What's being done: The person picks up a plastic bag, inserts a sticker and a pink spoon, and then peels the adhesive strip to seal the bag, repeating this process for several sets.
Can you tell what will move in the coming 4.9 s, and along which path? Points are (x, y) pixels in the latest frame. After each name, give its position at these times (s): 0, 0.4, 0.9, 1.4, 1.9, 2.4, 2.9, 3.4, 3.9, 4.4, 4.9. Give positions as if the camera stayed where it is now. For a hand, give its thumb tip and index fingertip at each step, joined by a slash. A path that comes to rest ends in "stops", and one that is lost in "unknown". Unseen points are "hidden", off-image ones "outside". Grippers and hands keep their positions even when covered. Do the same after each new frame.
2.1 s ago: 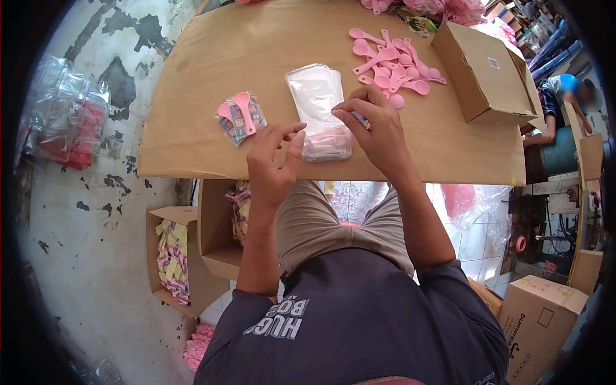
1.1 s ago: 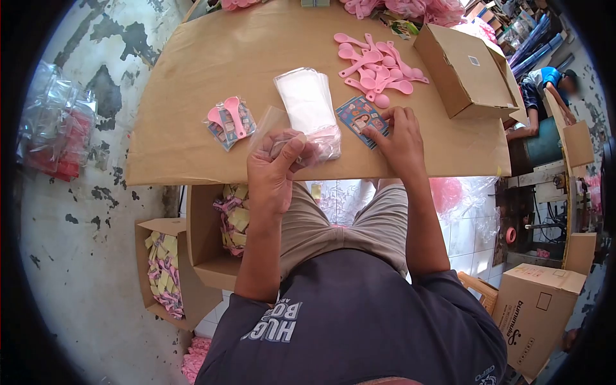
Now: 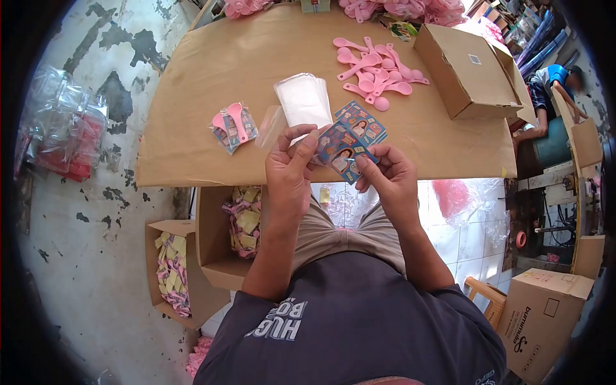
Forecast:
clear plastic bag: (287, 135) (280, 141) (288, 142) (327, 151) (319, 163) (290, 159) (265, 165) (254, 173) (250, 154) (292, 149) (290, 151)
blue sticker sheet: (345, 152) (340, 156) (338, 163) (345, 154) (305, 163) (277, 151) (254, 158) (235, 168) (236, 154) (282, 144) (272, 149)
pink plastic spoon: hidden hidden hidden hidden hidden hidden hidden (393, 61) (362, 147) (322, 157) (310, 157)
left hand: (308, 135)/(311, 124) (296, 135)/(299, 126) (314, 140)/(314, 130) (348, 151)/(348, 132) (309, 140)/(304, 105) (267, 128)/(271, 112) (231, 141)/(234, 124) (215, 153)/(222, 134) (209, 143)/(217, 119) (255, 130)/(268, 106) (266, 129)/(273, 107)
right hand: (361, 158)/(363, 155) (365, 156)/(366, 155) (357, 167)/(360, 164) (357, 153)/(357, 149) (331, 165)/(342, 168) (345, 183)/(346, 175) (423, 98)/(419, 89) (401, 79)/(395, 68) (398, 141)/(400, 134) (366, 167)/(361, 157) (351, 168)/(349, 160)

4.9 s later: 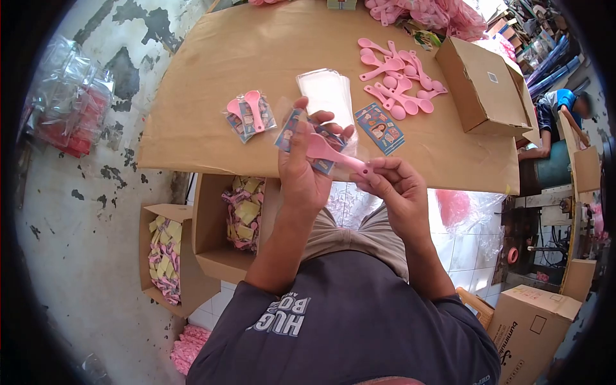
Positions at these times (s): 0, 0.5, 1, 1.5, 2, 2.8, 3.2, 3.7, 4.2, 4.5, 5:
clear plastic bag: (316, 146) (338, 159) (346, 155) (363, 171) (355, 169) (379, 180) (361, 176) (360, 170) (377, 182) (377, 186) (318, 142)
blue sticker sheet: (308, 142) (334, 155) (340, 149) (356, 171) (355, 173) (378, 187) (361, 178) (360, 172) (377, 183) (377, 187) (318, 142)
pink plastic spoon: (334, 155) (329, 145) (337, 141) (357, 164) hidden hidden (362, 158) (361, 153) (376, 182) (376, 187) (317, 139)
left hand: (295, 121)/(302, 99) (329, 130)/(341, 110) (343, 121)/(355, 111) (344, 128)/(374, 125) (361, 154)/(366, 136) (385, 179)/(385, 133) (365, 161)/(369, 149) (354, 155)/(359, 142) (358, 163)/(364, 156) (363, 167)/(362, 159) (315, 152)/(313, 129)
right hand: (375, 170)/(373, 162) (361, 173)/(375, 160) (390, 196)/(392, 182) (377, 178)/(374, 159) (382, 158)/(392, 137) (406, 136)/(412, 129) (468, 136)/(471, 137) (384, 156)/(381, 152) (405, 161)/(399, 160) (399, 167)/(397, 163) (366, 163)/(373, 141)

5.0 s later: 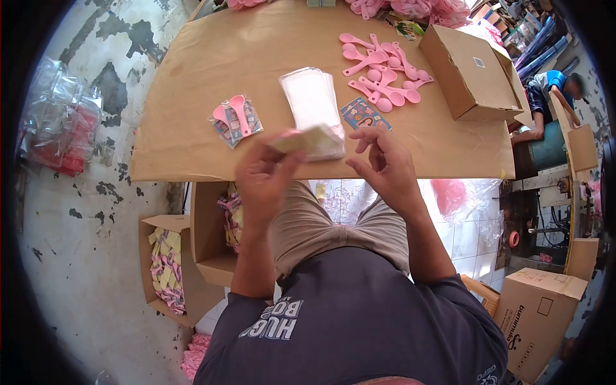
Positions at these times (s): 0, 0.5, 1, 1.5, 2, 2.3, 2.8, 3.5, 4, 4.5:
clear plastic bag: (303, 141) (254, 114) (256, 109) stops
blue sticker sheet: (303, 141) (254, 115) stops
pink plastic spoon: (302, 138) (253, 108) stops
clear plastic bag: hidden (313, 112) (312, 110) (258, 112) (284, 117) (298, 119) (327, 122) (322, 120) (341, 148) (342, 152)
blue sticker sheet: (365, 116) (365, 119) (370, 123) (390, 106) (339, 142) (345, 139) (348, 148) (328, 124) (339, 148) (330, 146)
left hand: (300, 152)/(296, 129) (270, 125)/(270, 121) (298, 113)/(290, 121) (267, 108)/(268, 106) (289, 116)/(288, 110) (301, 117)/(302, 108) (341, 132)/(341, 122) (343, 140)/(343, 128) (332, 130)/(307, 88) (342, 130)/(336, 97)
right hand: (353, 159)/(358, 136) (368, 123)/(379, 114) (379, 127)/(394, 119) (401, 115)/(403, 116) (359, 145)/(358, 142) (362, 145)/(360, 145) (370, 151)/(369, 151) (361, 145)/(360, 137) (360, 153)/(361, 149) (355, 158)/(374, 149)

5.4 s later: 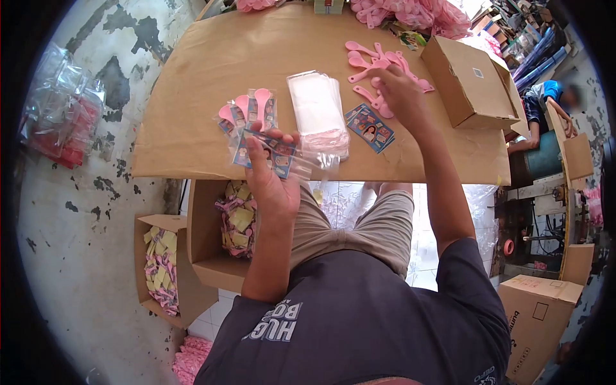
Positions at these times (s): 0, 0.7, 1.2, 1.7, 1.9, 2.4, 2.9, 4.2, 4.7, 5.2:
clear plastic bag: (279, 156) (314, 145) (338, 158) (330, 162) (334, 162) (375, 160) (366, 170) (364, 176) (362, 181) (371, 187)
blue sticker sheet: (265, 154) (299, 140) (330, 151) (325, 156) (334, 159) (375, 169) (364, 185) (364, 179) (362, 183) (371, 190)
pink plastic spoon: (380, 90) (337, 151) (329, 146) (318, 150) (330, 154) (381, 141) (369, 160) (365, 157) (364, 162) (370, 165)
left hand: (248, 136)/(259, 122) (280, 121)/(293, 101) (319, 128)/(340, 116) (311, 129)/(337, 122) (322, 127)/(357, 124) (368, 152)/(369, 125) (374, 166)/(363, 125) (368, 161)/(368, 148) (351, 161)/(355, 148) (349, 166)/(354, 160)
right hand: (381, 82)/(374, 70) (383, 166)/(380, 159) (359, 172)/(377, 154) (384, 186)/(387, 167) (376, 170)/(372, 151) (388, 162)/(394, 133) (392, 142)/(397, 125) (402, 158)/(395, 155) (388, 156)/(382, 150) (400, 163)/(392, 165)

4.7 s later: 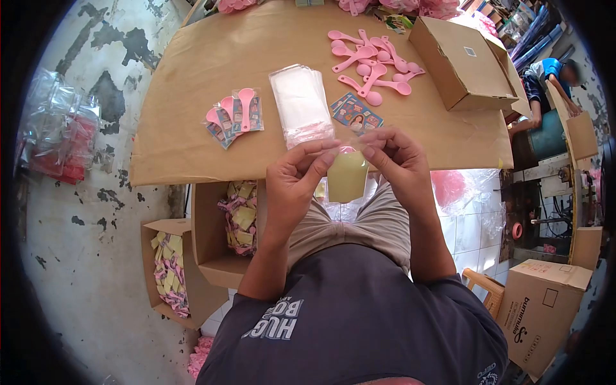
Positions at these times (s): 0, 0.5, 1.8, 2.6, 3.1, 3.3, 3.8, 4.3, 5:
clear plastic bag: (347, 173) (356, 179) (247, 112) stops
blue sticker sheet: (347, 176) (356, 182) (247, 113) stops
pink plastic spoon: (347, 154) (353, 157) (244, 109) stops
clear plastic bag: hidden (304, 108) (294, 111) (284, 113) (278, 119) (269, 127) (271, 128) (300, 118) (314, 120)
blue sticker sheet: (358, 115) (358, 115) (358, 115) (358, 115) (358, 116) (359, 116) (338, 133) (336, 147) (327, 128)
left hand: (331, 154)/(336, 140) (328, 160)/(333, 153) (242, 144)/(251, 123) (282, 110)/(296, 123) (288, 119)/(291, 115) (285, 121)/(289, 120) (279, 121)/(281, 111) (317, 127)/(319, 118) (337, 138)/(337, 121)
right hand: (370, 146)/(364, 140) (384, 152)/(374, 156) (315, 126)/(316, 114) (314, 131)/(313, 124) (365, 121)/(381, 106) (366, 117)/(381, 108) (357, 135)/(354, 136) (350, 148)/(347, 150) (348, 141)/(348, 145)

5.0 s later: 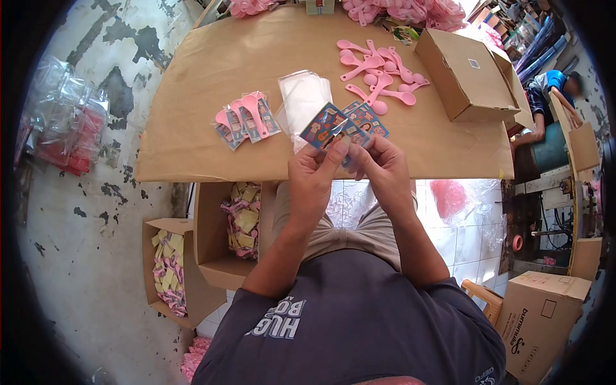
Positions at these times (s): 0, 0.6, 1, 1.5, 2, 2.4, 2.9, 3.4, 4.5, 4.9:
clear plastic bag: (322, 125) (331, 161) (339, 161) (282, 152) (277, 161) (271, 152) (298, 146) (324, 160) (358, 165) (355, 172)
blue sticker sheet: (334, 133) (337, 165) (331, 153) (267, 146) (263, 158) (254, 148) (287, 140) (319, 154) (358, 175) (352, 185)
pink plastic spoon: (380, 88) (380, 88) (380, 88) (380, 88) (385, 75) (402, 82) (331, 165) (312, 149) (359, 152) (352, 162)
left hand: (343, 143)/(344, 127) (313, 136)/(297, 100) (341, 142)/(339, 110) (262, 126)/(271, 113) (254, 147)/(270, 125) (240, 136)/(256, 117) (262, 129)/(283, 109) (300, 136)/(327, 123) (351, 157)/(358, 131) (355, 162)/(345, 126)
right hand: (353, 147)/(353, 151) (340, 165)/(342, 164) (340, 163)/(348, 153) (370, 153)/(377, 151) (377, 82)/(391, 85) (400, 100)/(402, 101) (358, 186)/(351, 172) (340, 175)/(357, 160) (368, 167)/(374, 137) (379, 147)/(385, 129)

